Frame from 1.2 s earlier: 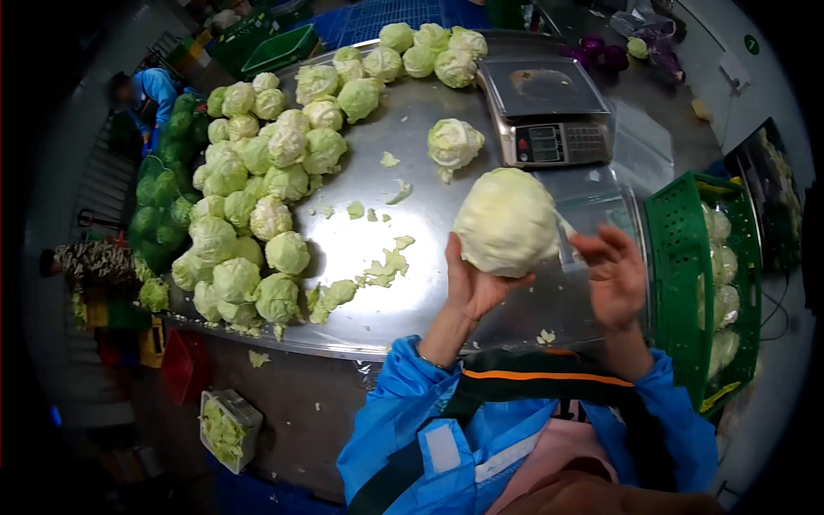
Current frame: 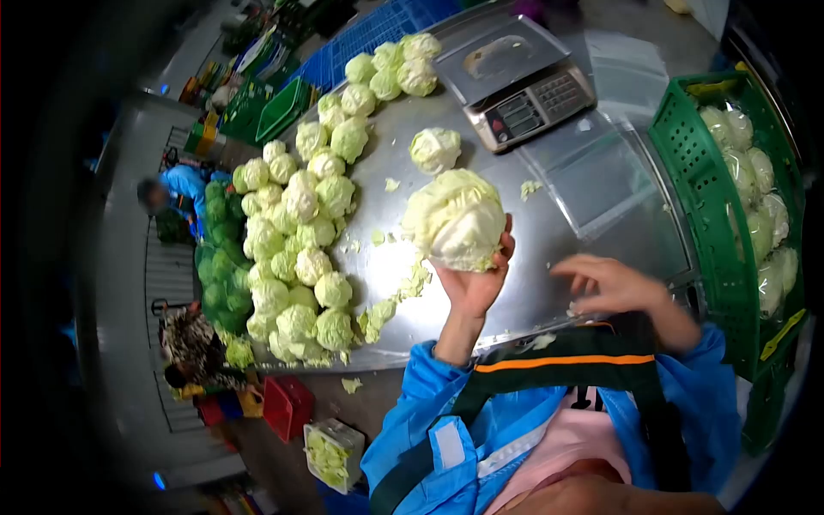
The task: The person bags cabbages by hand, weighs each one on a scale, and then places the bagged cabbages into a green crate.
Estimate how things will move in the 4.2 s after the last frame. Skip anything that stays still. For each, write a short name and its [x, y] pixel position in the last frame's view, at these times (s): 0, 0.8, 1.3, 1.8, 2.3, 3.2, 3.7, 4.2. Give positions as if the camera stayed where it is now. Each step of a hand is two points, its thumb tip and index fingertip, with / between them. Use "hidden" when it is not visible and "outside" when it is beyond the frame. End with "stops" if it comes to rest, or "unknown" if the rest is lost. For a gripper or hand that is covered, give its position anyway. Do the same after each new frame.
pale green cabbage: [456, 220] [676, 287] [613, 297] [541, 255] [501, 250] [478, 235] [478, 235] [453, 250]
clear plastic bag: [587, 174] [593, 157] [575, 186] [510, 239] [468, 259] [443, 268] [414, 278] [407, 269]
left hand: [432, 241]/[482, 207] [594, 184]/[593, 179] [571, 242]/[578, 217] [510, 276]/[503, 240] [450, 269]/[437, 229] [438, 292]/[442, 306] [404, 285]/[425, 303] [424, 306]/[400, 284]
right hand: [588, 303]/[575, 276] [722, 277]/[694, 250] [657, 272]/[621, 241] [563, 248]/[572, 212] [527, 231]/[525, 242] [444, 304]/[442, 297] [633, 314]/[627, 311] [425, 272]/[398, 262]

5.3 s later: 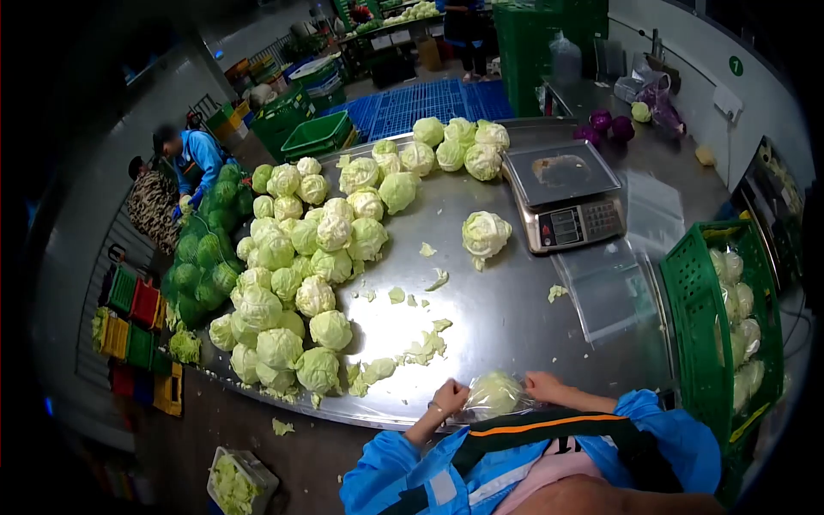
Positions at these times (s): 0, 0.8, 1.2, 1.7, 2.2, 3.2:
pale green cabbage: [496, 394] [648, 361] [746, 387] [739, 393] [733, 395] [724, 416]
clear plastic bag: [496, 395] [678, 356] [761, 375] [753, 374] [739, 388] [741, 417]
left hand: [469, 393]/[463, 387] [617, 388]/[621, 369] [633, 377]/[632, 374] [626, 369]/[630, 363] [612, 380]/[615, 374] [708, 467]/[709, 467]
right hand: [524, 394]/[523, 387] [700, 355]/[684, 338] [767, 389]/[761, 375] [736, 374]/[740, 368] [723, 422]/[720, 427] [731, 429]/[738, 421]

